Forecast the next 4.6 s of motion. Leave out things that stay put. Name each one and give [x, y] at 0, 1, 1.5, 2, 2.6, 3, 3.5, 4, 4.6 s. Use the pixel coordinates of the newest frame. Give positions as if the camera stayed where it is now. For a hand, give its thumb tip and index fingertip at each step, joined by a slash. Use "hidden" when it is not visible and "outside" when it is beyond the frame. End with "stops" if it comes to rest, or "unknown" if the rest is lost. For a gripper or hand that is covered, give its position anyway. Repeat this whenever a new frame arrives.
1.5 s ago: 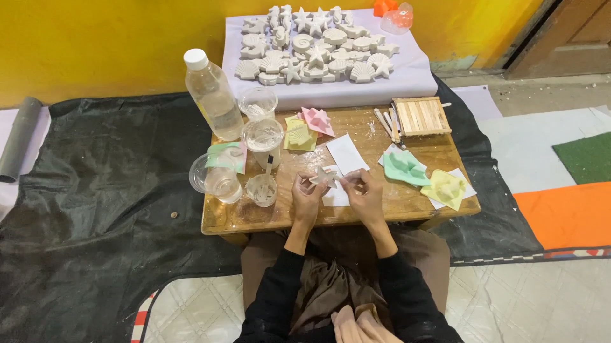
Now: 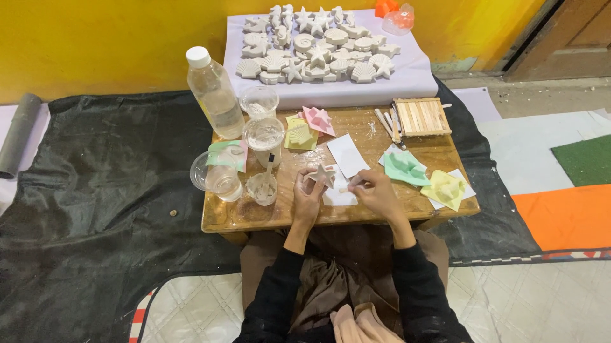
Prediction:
white plaster starfish: [321, 176] [319, 176] [322, 178] [323, 176] [327, 181] [328, 179] [333, 181] [337, 178] [340, 178]
left hand: [327, 176]/[315, 169] [329, 180]/[309, 167] [333, 185]/[316, 169] [335, 187]/[312, 168] [334, 186]/[311, 168] [335, 184]/[315, 169] [333, 178]/[328, 170] [325, 175]/[313, 175] [339, 185]/[320, 165]
right hand: [347, 191]/[349, 185] [347, 183]/[354, 191] [329, 174]/[335, 179] [328, 178]/[343, 164] [338, 175]/[343, 163] [349, 170]/[349, 162] [337, 181]/[339, 170] [345, 175]/[348, 165] [359, 162]/[357, 165]

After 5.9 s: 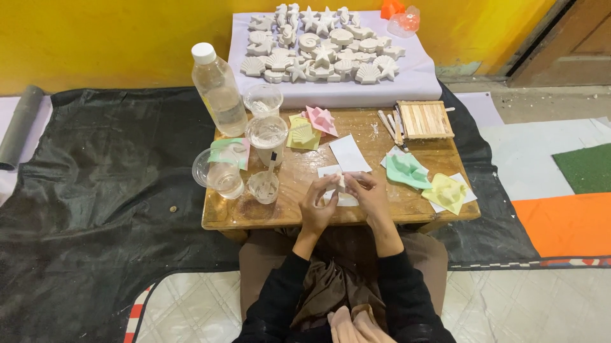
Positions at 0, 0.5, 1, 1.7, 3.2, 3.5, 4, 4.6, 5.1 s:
white plaster starfish: [339, 184] [339, 176] [331, 171] [327, 177] [338, 179] [328, 175] [330, 178] [335, 184] [334, 182]
wooden craft stick: [350, 195] [350, 195] [350, 195] [350, 195] [350, 195] [346, 198] [358, 176] [357, 174] [353, 172]
left hand: [339, 191]/[336, 177] [334, 180]/[330, 169] [330, 178]/[322, 167] [326, 180]/[320, 167] [340, 187]/[331, 170] [328, 179]/[323, 167] [333, 181]/[326, 168] [336, 185]/[333, 172] [334, 183]/[332, 171]
right hand: [343, 175]/[344, 170] [342, 177]/[348, 168] [351, 184]/[352, 164] [344, 178]/[346, 177] [348, 175]/[352, 165] [353, 200]/[350, 199] [358, 176]/[358, 179] [344, 181]/[348, 179] [348, 180]/[349, 177]

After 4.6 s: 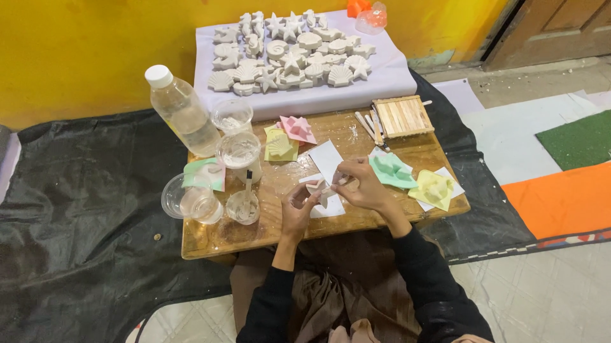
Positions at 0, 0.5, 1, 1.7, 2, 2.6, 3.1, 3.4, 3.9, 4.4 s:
white plaster starfish: [321, 191] [320, 189] [320, 190] [320, 191] [318, 186] [320, 181] [318, 180] [320, 182] [333, 144] [327, 159]
left hand: [322, 192]/[318, 179] [320, 190]/[316, 178] [319, 190]/[316, 177] [319, 190]/[317, 173] [316, 188]/[313, 172] [322, 190]/[312, 177] [323, 191]/[311, 180] [322, 192]/[315, 189] [320, 175]/[302, 131] [319, 159]/[315, 148]
right hand: [330, 187]/[333, 184] [333, 187]/[333, 183] [333, 179]/[336, 176] [327, 186]/[331, 181] [338, 168]/[342, 166] [319, 183]/[328, 168] [337, 171]/[341, 163] [343, 178]/[344, 164] [339, 145]/[341, 134] [328, 163]/[332, 148]

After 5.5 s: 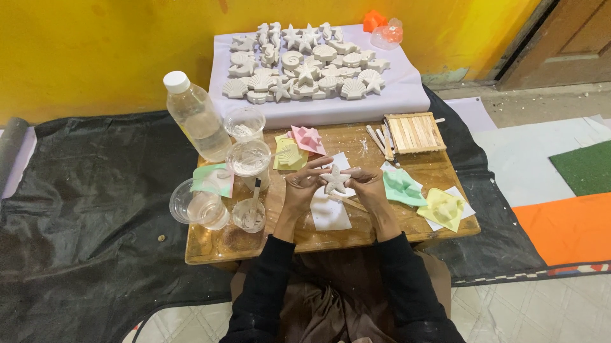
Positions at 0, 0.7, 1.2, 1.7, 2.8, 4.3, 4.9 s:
left hand: [332, 180]/[330, 170] [320, 168]/[319, 174] [333, 178]/[329, 168] [327, 173]/[327, 168] [328, 174]/[325, 170] [325, 168]/[321, 154] [325, 166]/[322, 160]
right hand: [337, 181]/[338, 168] [349, 179]/[354, 166] [343, 177]/[351, 168] [338, 183]/[342, 167] [345, 173]/[348, 153] [344, 173]/[344, 162] [342, 172]/[344, 157]

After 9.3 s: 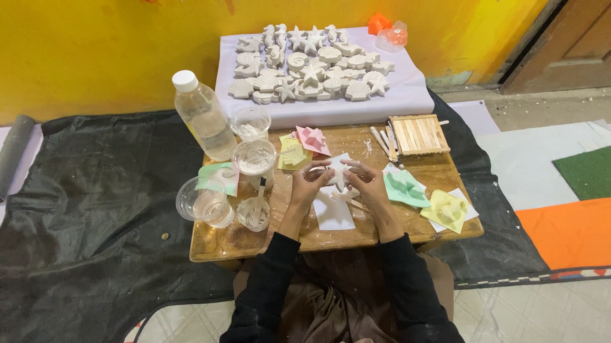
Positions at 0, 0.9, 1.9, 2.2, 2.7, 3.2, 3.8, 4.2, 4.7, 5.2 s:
white plaster starfish: [339, 176] [338, 183] [286, 66] [284, 69] [284, 73] [286, 73] [283, 70] [283, 74] [284, 73] [275, 71]
left hand: [338, 172]/[330, 160] [335, 182]/[328, 166] [315, 182]/[323, 182] [316, 184]/[324, 184] [317, 183]/[325, 184] [319, 183]/[326, 184] [320, 183]/[328, 185] [321, 182]/[329, 185] [323, 183]/[328, 184] [325, 181]/[327, 188]
right hand: [344, 172]/[344, 161] [341, 198]/[335, 172] [291, 76]/[295, 66] [292, 77]/[292, 72] [290, 80]/[293, 77] [292, 73]/[290, 71] [297, 72]/[292, 75] [285, 73]/[285, 76] [280, 74]/[286, 69] [340, 107]/[346, 110]

